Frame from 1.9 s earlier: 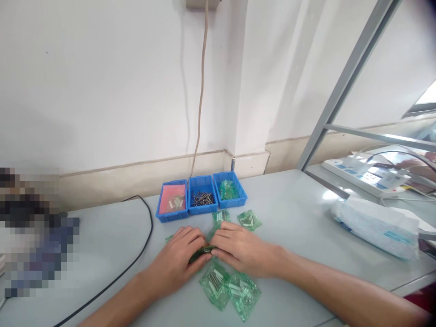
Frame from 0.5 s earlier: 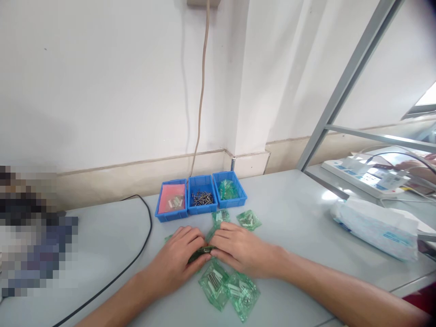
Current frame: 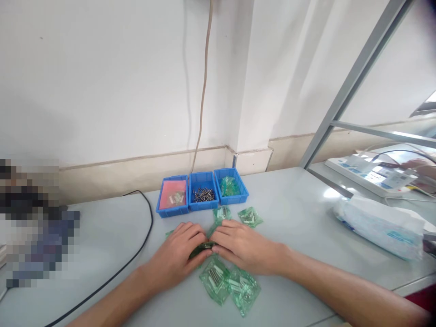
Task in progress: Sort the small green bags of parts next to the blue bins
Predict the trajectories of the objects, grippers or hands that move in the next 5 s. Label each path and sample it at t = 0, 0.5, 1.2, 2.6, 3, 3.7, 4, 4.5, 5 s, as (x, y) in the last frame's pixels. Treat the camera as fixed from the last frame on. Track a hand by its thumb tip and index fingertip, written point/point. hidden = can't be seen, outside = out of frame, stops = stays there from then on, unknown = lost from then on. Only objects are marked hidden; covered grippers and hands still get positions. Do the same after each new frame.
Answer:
small green bag of screws and anchors: (206, 246) (205, 246) (206, 244) (207, 240) (207, 237) (207, 237) (208, 238) (209, 241) (209, 244)
left hand: (210, 249)/(204, 251) (209, 250)/(205, 250) (208, 247)/(205, 250) (203, 241)/(206, 239) (203, 240)/(207, 239) (201, 239)/(205, 242) (202, 241)/(205, 247) (202, 242)/(206, 244) (202, 243)/(203, 249)
right hand: (212, 249)/(220, 252) (213, 250)/(220, 252) (213, 245)/(218, 249) (216, 235)/(214, 241) (216, 237)/(213, 239) (214, 236)/(217, 240) (213, 239)/(217, 243) (215, 235)/(217, 240) (215, 239)/(219, 244)

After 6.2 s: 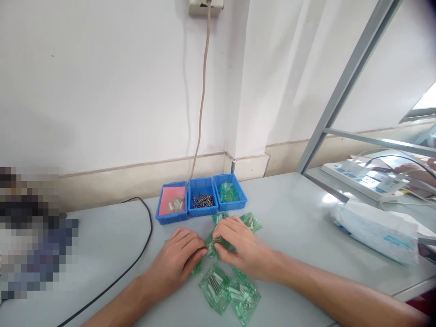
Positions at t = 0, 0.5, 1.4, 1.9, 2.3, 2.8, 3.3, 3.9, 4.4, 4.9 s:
left hand: (204, 251)/(205, 255) (201, 245)/(203, 250) (201, 250)/(202, 249) (201, 246)/(197, 255) (204, 251)/(201, 258) (200, 252)/(201, 256) (194, 245)/(204, 240) (195, 243)/(202, 242) (198, 246)/(202, 241) (198, 247)/(204, 237)
right hand: (219, 243)/(219, 246) (216, 239)/(216, 242) (213, 240)/(224, 248) (222, 234)/(216, 240) (224, 233)/(212, 240) (222, 244)/(210, 240) (215, 241)/(220, 248) (221, 244)/(231, 249) (226, 254)/(235, 254) (224, 252)/(235, 254)

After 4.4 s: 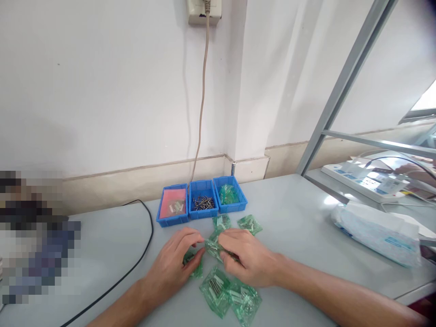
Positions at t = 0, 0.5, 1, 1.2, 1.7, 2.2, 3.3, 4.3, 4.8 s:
small green bag of screws and anchors: (214, 247) (213, 250) (211, 253) (210, 253) (211, 253) (210, 251) (209, 254) (209, 256) (209, 258)
right hand: (226, 256)/(235, 256) (225, 254)/(236, 256) (225, 254)/(234, 257) (224, 255)/(233, 258) (224, 254)/(232, 257) (223, 249)/(227, 255) (219, 248)/(217, 251) (219, 248)/(217, 252) (215, 248)/(216, 256)

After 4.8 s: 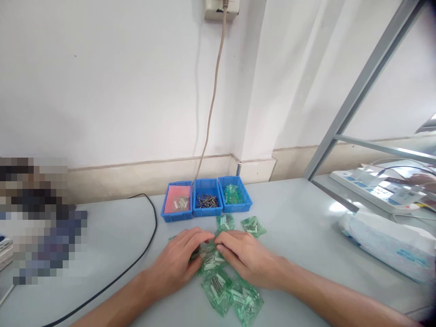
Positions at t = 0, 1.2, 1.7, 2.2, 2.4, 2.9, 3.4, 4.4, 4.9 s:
small green bag of screws and anchors: (212, 256) (212, 244) (213, 244) (213, 245) (214, 247) (214, 245) (217, 239) (214, 242) (214, 242)
left hand: (197, 252)/(213, 240) (203, 247)/(204, 254) (206, 250)/(207, 248) (203, 246)/(210, 242) (202, 246)/(213, 244) (200, 245)/(208, 244) (202, 244)/(209, 238) (201, 240)/(205, 241) (195, 239)/(207, 235)
right hand: (219, 247)/(220, 254) (221, 245)/(217, 244) (221, 242)/(218, 242) (219, 247)/(217, 246) (217, 250)/(217, 249) (217, 249)/(219, 247) (225, 235)/(225, 238) (218, 240)/(218, 244) (223, 235)/(218, 231)

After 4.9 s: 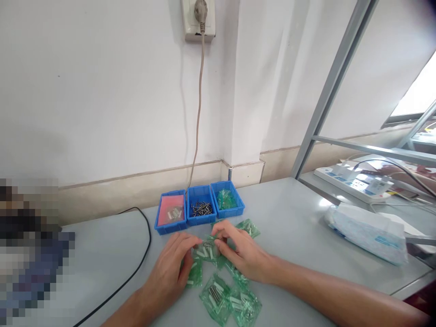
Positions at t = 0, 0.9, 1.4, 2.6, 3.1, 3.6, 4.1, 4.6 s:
small green bag of screws and anchors: (208, 251) (214, 249) (220, 251) stops
left hand: (190, 250)/(202, 244) (197, 253)/(205, 239) (202, 257)/(209, 250) (212, 274)/(212, 249) (204, 258)/(205, 258) (193, 236)/(193, 242) (192, 232)/(196, 243) (197, 239)/(198, 243)
right hand: (218, 242)/(213, 238) (220, 242)/(218, 242) (235, 208)/(231, 209) (227, 222)/(220, 216) (218, 241)/(213, 243) (216, 252)/(210, 256) (207, 297)/(196, 297) (207, 304)/(193, 312)

